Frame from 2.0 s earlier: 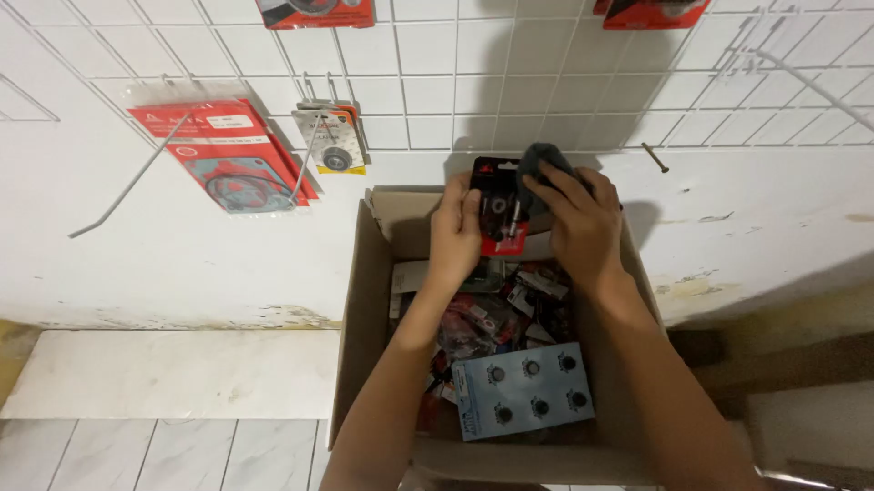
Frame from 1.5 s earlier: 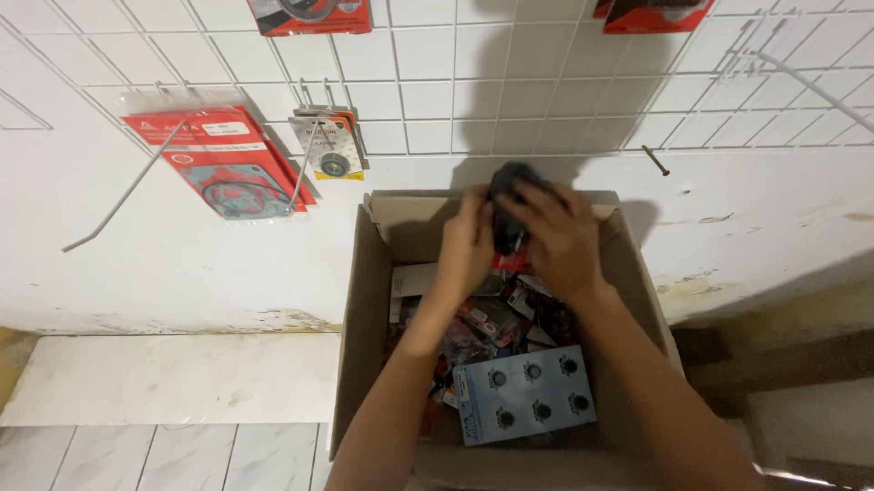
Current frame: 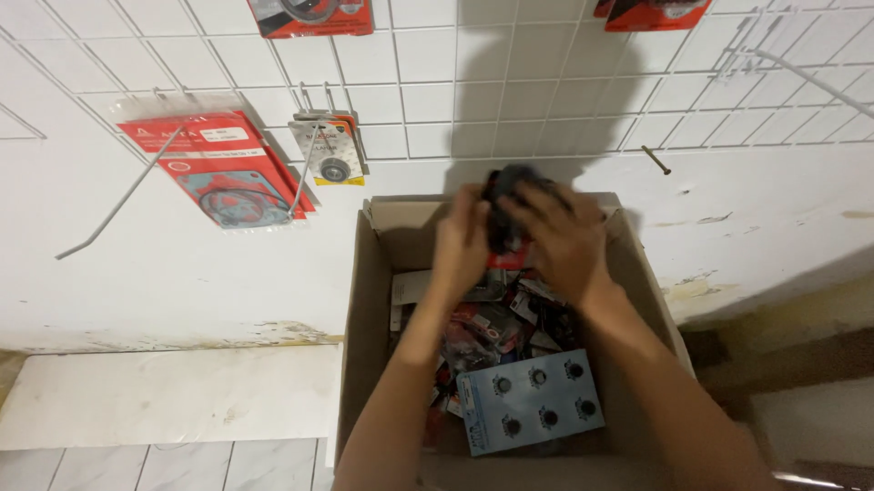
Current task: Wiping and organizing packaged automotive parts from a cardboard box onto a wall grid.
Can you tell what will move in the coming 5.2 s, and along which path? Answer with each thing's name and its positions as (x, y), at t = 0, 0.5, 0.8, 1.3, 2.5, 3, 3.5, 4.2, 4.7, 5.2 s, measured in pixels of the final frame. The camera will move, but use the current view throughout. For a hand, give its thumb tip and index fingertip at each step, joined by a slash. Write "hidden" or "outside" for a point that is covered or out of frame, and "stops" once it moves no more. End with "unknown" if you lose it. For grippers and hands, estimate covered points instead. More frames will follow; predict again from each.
black and red blister pack: (505, 226) (504, 231) (509, 237) (495, 216) (503, 219) (498, 202) (496, 206) (454, 190) (503, 222) (503, 230)
dark grey cloth: (512, 195) (508, 199) (509, 204) (542, 186) (541, 187) (552, 172) (542, 184) (473, 244) (528, 191) (502, 213)
left hand: (489, 208)/(497, 193) (483, 209)/(490, 190) (487, 222)/(498, 194) (469, 201)/(476, 181) (480, 207)/(486, 182) (454, 175)/(462, 164) (465, 179)/(496, 183) (411, 186)/(444, 163) (475, 188)/(499, 194) (473, 176)/(495, 182)
right hand: (531, 223)/(503, 199) (529, 214)/(495, 207) (531, 219)/(491, 211) (562, 205)/(527, 198) (560, 207)/(526, 198) (565, 210)/(535, 172) (560, 211)/(530, 187) (502, 261)/(462, 244) (554, 218)/(512, 196) (533, 242)/(494, 225)

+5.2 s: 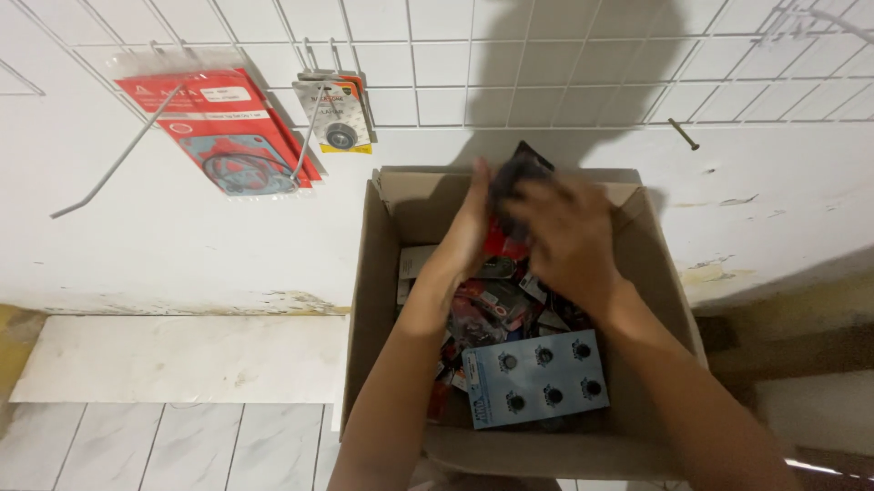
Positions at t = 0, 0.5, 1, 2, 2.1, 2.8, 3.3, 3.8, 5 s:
black and red blister pack: (516, 205) (497, 188) (511, 194) (522, 217) (517, 201) (528, 220) (507, 191) (516, 188) (483, 169)
dark grey cloth: (515, 187) (497, 199) (513, 183) (533, 171) (548, 167) (545, 168) (555, 164) (563, 165) (492, 214)
left hand: (487, 145)/(509, 154) (459, 144)/(493, 149) (498, 139)/(498, 152) (504, 175)/(539, 173) (491, 151)/(489, 163) (521, 160)/(518, 162) (472, 148)/(501, 165) (486, 143)/(491, 159) (430, 147)/(488, 140)
right hand: (546, 218)/(507, 199) (521, 227)/(486, 222) (540, 212)/(510, 190) (557, 203)/(519, 170) (572, 195)/(537, 175) (569, 191)/(533, 178) (582, 187)/(545, 178) (582, 199)/(555, 172) (522, 229)/(484, 220)

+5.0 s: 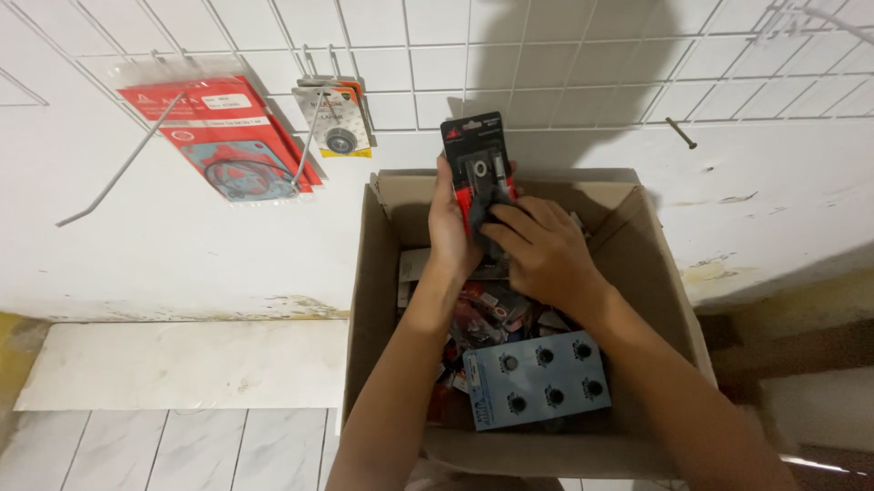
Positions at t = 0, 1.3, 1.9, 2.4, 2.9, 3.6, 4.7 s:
black and red blister pack: (479, 173) (518, 207) (512, 224) (520, 209) (519, 197) (497, 185) (486, 189)
dark grey cloth: (489, 218) (545, 165) (511, 193) (527, 175) (560, 212) (471, 233) (469, 242)
left hand: (426, 152)/(484, 145) (498, 167)/(512, 165) (490, 173)/(518, 177) (497, 157)/(486, 167) (503, 177)/(450, 147) (475, 183)/(517, 151) (443, 150)/(506, 177)
right hand: (518, 232)/(480, 224) (570, 185)/(537, 155) (544, 208)/(505, 186) (557, 188)/(527, 169) (520, 206)/(529, 170) (488, 257)/(465, 235) (474, 268)/(458, 240)

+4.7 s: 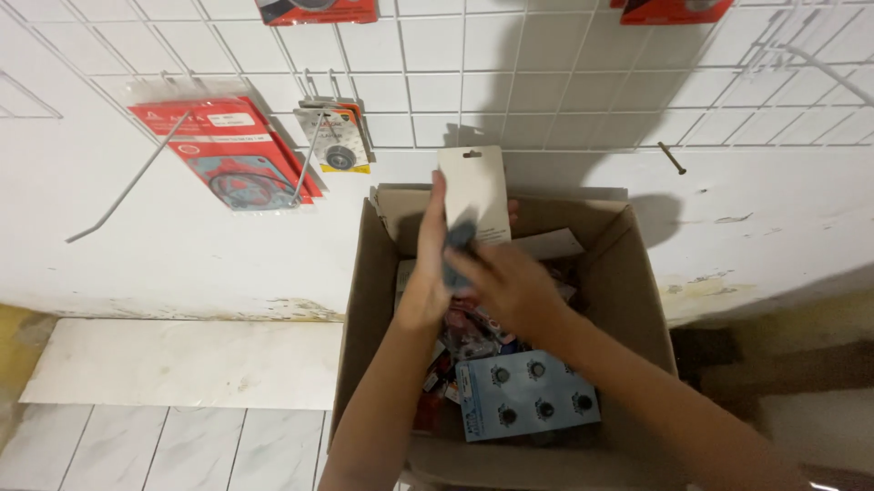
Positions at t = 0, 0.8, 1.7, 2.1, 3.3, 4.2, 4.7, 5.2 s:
black and red blister pack: (477, 202) (501, 236) (495, 222) (499, 224) (477, 200) (464, 195) (468, 189) (495, 211)
dark grey cloth: (459, 254) (520, 176) (477, 229) (461, 264) (482, 231) (502, 189) (471, 223) (538, 174)
left hand: (433, 164)/(497, 190) (490, 196)/(516, 222) (471, 196)/(496, 220) (470, 199)/(496, 213) (444, 157)/(439, 176) (423, 183)/(449, 168) (423, 169)/(436, 165) (464, 170)/(475, 162)
right hand: (464, 279)/(448, 252) (518, 200)/(508, 172) (486, 252)/(471, 235) (469, 288)/(450, 274) (495, 252)/(479, 243) (491, 212)/(490, 180) (467, 254)/(461, 228) (533, 201)/(527, 169)

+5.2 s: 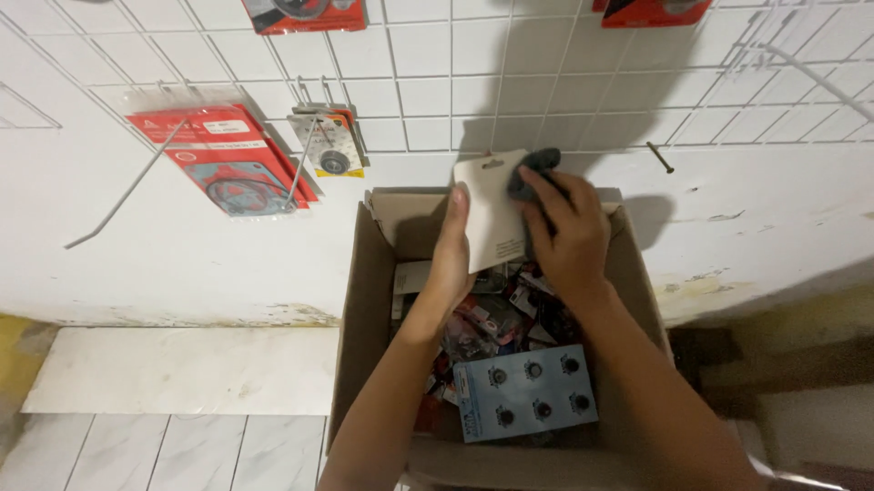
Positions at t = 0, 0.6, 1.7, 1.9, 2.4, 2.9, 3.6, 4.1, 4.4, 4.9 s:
black and red blister pack: (492, 211) (504, 220) (493, 225) (503, 222) (505, 212) (508, 219) (513, 219) (514, 219) (503, 209) (513, 223)
dark grey cloth: (534, 175) (544, 167) (511, 194) (527, 199) (562, 194) (499, 195) (503, 193) (516, 198) (521, 189) (496, 200)
left hand: (459, 171)/(471, 163) (484, 175)/(483, 158) (490, 193)/(484, 172) (495, 213)/(512, 173) (530, 233)/(501, 183) (513, 227)/(511, 186) (514, 233)/(514, 190) (512, 236)/(512, 188) (506, 230)/(502, 181) (504, 247)/(508, 208)
right hand: (529, 201)/(523, 169) (541, 185)/(536, 154) (501, 215)/(507, 179) (481, 219)/(530, 161) (527, 191)/(555, 161) (533, 204)/(494, 180) (530, 203)/(492, 189) (540, 203)/(503, 191) (550, 196)/(512, 184) (522, 208)/(484, 204)

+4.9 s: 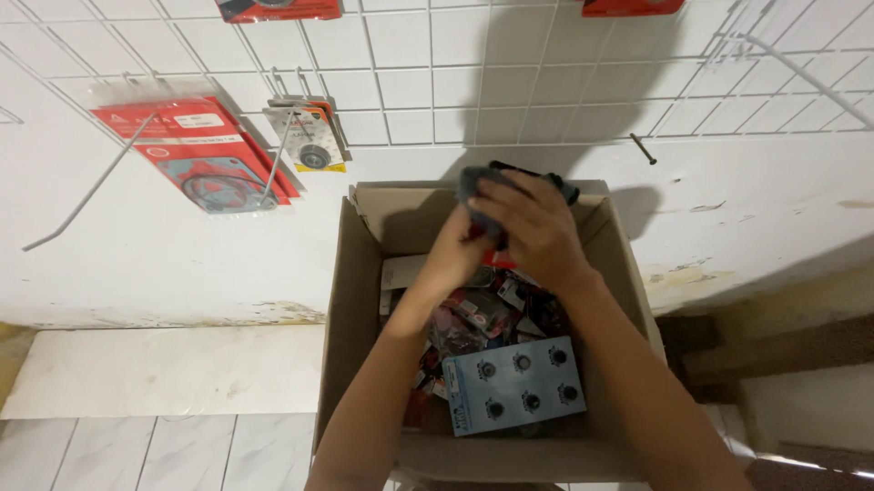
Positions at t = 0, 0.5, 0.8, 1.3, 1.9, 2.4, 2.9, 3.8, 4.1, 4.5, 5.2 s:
black and red blister pack: (500, 218) (483, 198) (486, 205) (485, 206) (442, 188) (445, 180) (465, 187) (478, 185) (482, 190) (492, 200) (500, 212)
dark grey cloth: (481, 195) (489, 186) (499, 182) (479, 193) (451, 227) (476, 224) (512, 207) (467, 197) (464, 215) (474, 201) (504, 196)
left hand: (491, 242)/(495, 204) (449, 183)/(472, 178) (460, 178)/(483, 180) (448, 181)/(484, 185) (394, 164)/(439, 164) (420, 172)/(433, 164) (433, 168)/(442, 154) (432, 179)/(467, 178) (439, 181)/(480, 168) (460, 200)/(480, 191) (468, 183)/(473, 177)
right hand: (507, 203)/(469, 199) (532, 195)/(481, 185) (523, 189)/(488, 173) (516, 207)/(473, 193) (472, 242)/(441, 239) (503, 228)/(466, 225) (530, 216)/(494, 193) (502, 215)/(458, 187) (497, 225)/(468, 207) (499, 224)/(469, 199) (535, 207)/(491, 192)

